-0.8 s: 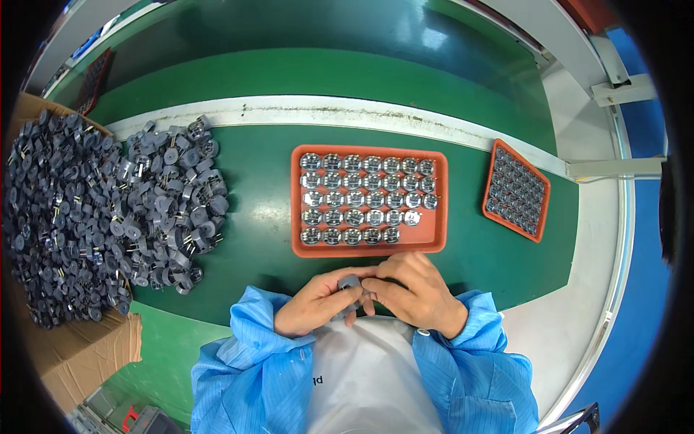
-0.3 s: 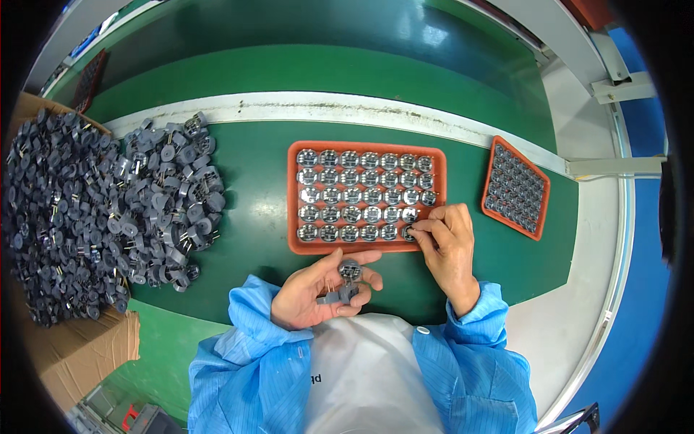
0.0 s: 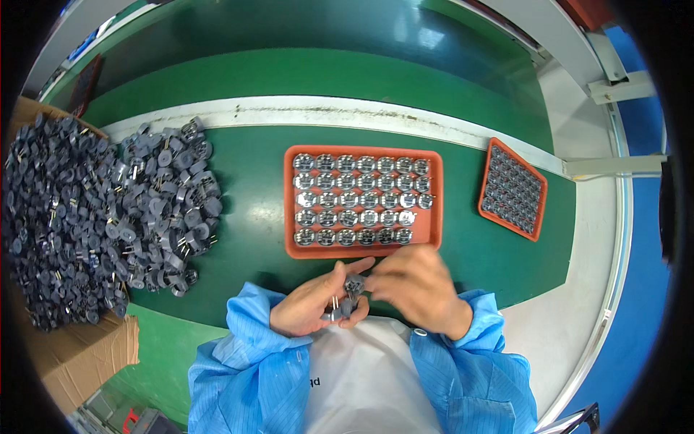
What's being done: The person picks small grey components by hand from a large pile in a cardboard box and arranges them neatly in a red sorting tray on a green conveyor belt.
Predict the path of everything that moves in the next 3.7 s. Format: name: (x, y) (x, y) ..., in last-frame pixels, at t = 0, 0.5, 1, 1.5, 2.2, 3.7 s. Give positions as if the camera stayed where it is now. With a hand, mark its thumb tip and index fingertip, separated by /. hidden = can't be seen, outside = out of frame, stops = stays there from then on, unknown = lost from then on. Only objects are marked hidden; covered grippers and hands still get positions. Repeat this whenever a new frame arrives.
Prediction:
small grey round plug component: (354, 284) (367, 296) (412, 252) (424, 218) stops
small grey round plug component: (344, 308) (349, 315) (357, 290) (372, 292) (369, 309) (419, 237)
small grey round plug component: (334, 316) (343, 304) (353, 291) (363, 278) (356, 305) hidden
left hand: (337, 256)/(372, 262) (362, 294)/(385, 289) (376, 302)/(378, 273) (371, 312)/(384, 269) (372, 317)/(368, 295) (285, 231)/(280, 212)
right hand: (380, 293)/(376, 279) (375, 310)/(368, 300) (418, 248)/(422, 244) (428, 219)/(434, 214) (378, 295)/(373, 290) (435, 204)/(435, 196)

